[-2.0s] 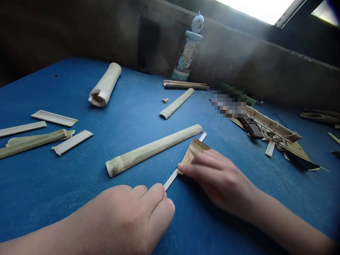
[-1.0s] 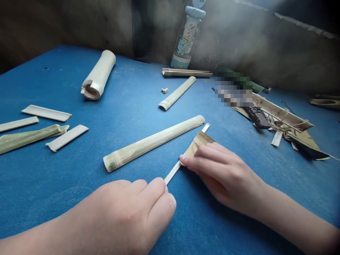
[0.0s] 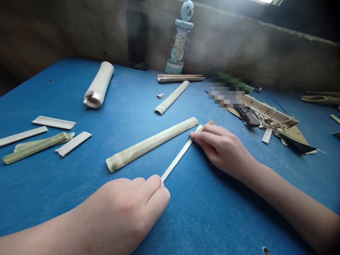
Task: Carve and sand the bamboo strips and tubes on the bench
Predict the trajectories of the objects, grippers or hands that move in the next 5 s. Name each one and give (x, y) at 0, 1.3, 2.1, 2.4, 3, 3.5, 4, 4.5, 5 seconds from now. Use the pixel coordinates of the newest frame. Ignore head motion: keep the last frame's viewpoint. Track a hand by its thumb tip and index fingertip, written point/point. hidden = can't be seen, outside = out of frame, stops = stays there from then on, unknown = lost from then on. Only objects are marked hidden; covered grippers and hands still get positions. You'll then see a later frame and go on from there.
thin flat bamboo strip: (180, 155) (178, 156) (176, 160) (176, 160) (175, 161) (180, 155) (179, 155) (178, 154) (175, 160)
small folded sandpaper piece: (209, 125) (201, 129) (198, 137) (200, 140) (194, 141) (210, 125) (192, 144) (200, 129) (191, 143)
left hand: (149, 194)/(159, 199) (147, 197)/(160, 202) (148, 198)/(161, 202) (145, 197)/(165, 195) (142, 196)/(162, 196) (144, 192)/(160, 195) (145, 193)/(159, 199) (147, 192)/(160, 196) (145, 192)/(156, 201)
right hand: (193, 145)/(185, 147) (192, 146)/(185, 148) (195, 151)/(181, 153) (195, 152)/(184, 153) (194, 149)/(182, 155) (204, 131)/(191, 126) (199, 142)/(182, 139) (196, 143)/(182, 139) (196, 145)/(179, 144)

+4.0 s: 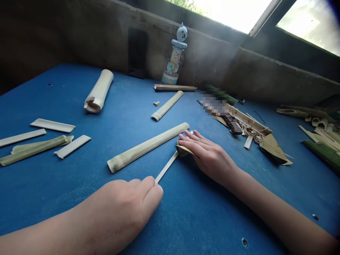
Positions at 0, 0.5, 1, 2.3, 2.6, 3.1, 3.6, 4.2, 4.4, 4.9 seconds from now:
thin flat bamboo strip: (173, 159) (172, 158) (169, 163) (171, 160) (169, 162) (169, 161) (168, 163) (171, 158) (169, 158) (173, 149)
small folded sandpaper piece: (184, 149) (191, 136) (183, 148) (186, 134) (187, 133) (179, 144) (184, 142) (191, 131) (188, 134) (207, 121)
left hand: (142, 194)/(154, 200) (143, 192)/(154, 197) (142, 193)/(151, 202) (144, 194)/(154, 200) (147, 202)/(152, 204) (151, 213)/(153, 207) (147, 217)/(157, 203) (149, 212)/(161, 188) (147, 201)/(158, 188) (148, 178)/(144, 188)
right hand: (191, 147)/(176, 144) (188, 148)/(176, 144) (188, 150)/(173, 149) (188, 141)/(180, 139) (191, 144)/(180, 140) (184, 150)/(173, 148) (185, 155)/(169, 156) (189, 146)/(174, 147) (188, 147)/(172, 149) (208, 125)/(201, 121)

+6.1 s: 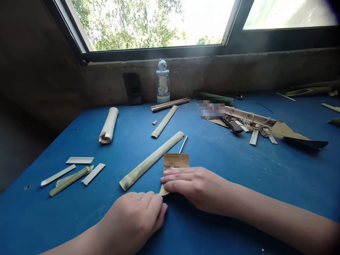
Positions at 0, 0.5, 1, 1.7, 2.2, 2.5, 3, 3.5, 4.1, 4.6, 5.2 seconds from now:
thin flat bamboo strip: (180, 152) (170, 179) (175, 168) (135, 109) (127, 116) stops
small folded sandpaper piece: (175, 166) (185, 145) (198, 131) (207, 131) (207, 132) (207, 131) (206, 132) (198, 134) (201, 131) (185, 148) (206, 133)
short split bamboo slat: (165, 121) (165, 121) (165, 121) (165, 121) (165, 121) (165, 121) (165, 121) (168, 117) (172, 157) (171, 166) (176, 157)
tiny bamboo chip: (154, 123) (154, 123) (154, 123) (154, 123) (154, 119) (147, 118) (135, 117) (122, 116) stops
left hand: (165, 202)/(156, 217) (167, 209)/(156, 219) (168, 213)/(151, 214) (119, 128)/(111, 125) (156, 126)/(151, 120) (156, 123)/(152, 116) (147, 126)/(142, 119) (164, 127)/(159, 121) (164, 172)/(160, 164) (161, 179)/(165, 167) (161, 177)/(161, 166)
right hand: (179, 174)/(167, 180) (186, 158)/(172, 165) (200, 132)/(190, 130) (199, 142)/(188, 139) (198, 144)/(187, 140) (199, 143)/(188, 140) (197, 144)/(187, 140) (199, 140)/(190, 140) (193, 138)/(184, 135) (179, 165)/(164, 166) (197, 142)/(180, 135)

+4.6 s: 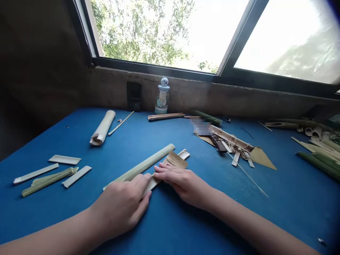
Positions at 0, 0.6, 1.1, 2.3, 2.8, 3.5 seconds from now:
small folded sandpaper piece: (174, 161) (195, 150) (187, 151) (181, 164) (191, 150) (190, 151)
short split bamboo slat: (158, 177) (164, 169) (166, 177) (166, 180) (170, 176) (166, 172)
left hand: (148, 189)/(152, 178) (148, 188)/(149, 176) (150, 199)/(156, 180) (153, 198)/(154, 185) (152, 198)/(155, 185) (149, 185)/(152, 190)
right hand: (167, 178)/(152, 177) (186, 157)/(172, 148) (181, 154)/(175, 145) (179, 161)/(171, 159) (193, 148)/(188, 144) (185, 155)/(175, 148)

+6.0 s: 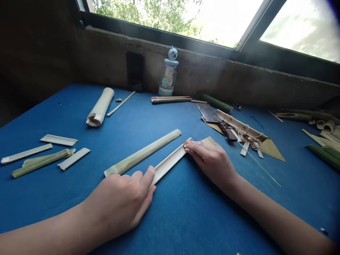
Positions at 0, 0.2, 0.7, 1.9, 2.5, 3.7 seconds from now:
small folded sandpaper piece: (205, 144) (201, 146) (203, 144) (206, 142) (204, 137) (189, 143)
short split bamboo slat: (169, 163) (169, 162) (169, 162) (164, 176) (173, 209) (162, 166)
long greenish bamboo slat: (144, 152) (144, 152) (144, 152) (144, 152) (179, 132) (156, 156)
left hand: (148, 186)/(153, 171) (149, 186)/(156, 171) (149, 184)/(156, 170) (153, 194)/(146, 190) (172, 158)/(176, 155) (145, 184)/(134, 190)
right hand: (189, 149)/(183, 148) (186, 152)/(179, 150) (190, 156)/(178, 158) (195, 151)/(189, 152) (205, 133)/(201, 137) (182, 154)/(177, 159)

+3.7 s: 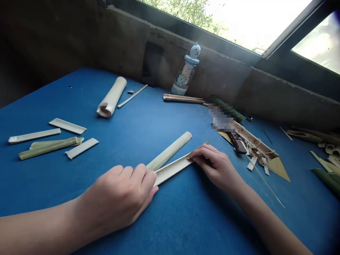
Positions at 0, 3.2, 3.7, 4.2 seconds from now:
small folded sandpaper piece: (201, 149) hidden (187, 150) (193, 143)
right hand: (191, 159)/(186, 164) (197, 159)/(185, 162) (196, 154)/(185, 155) (194, 150)/(185, 148)

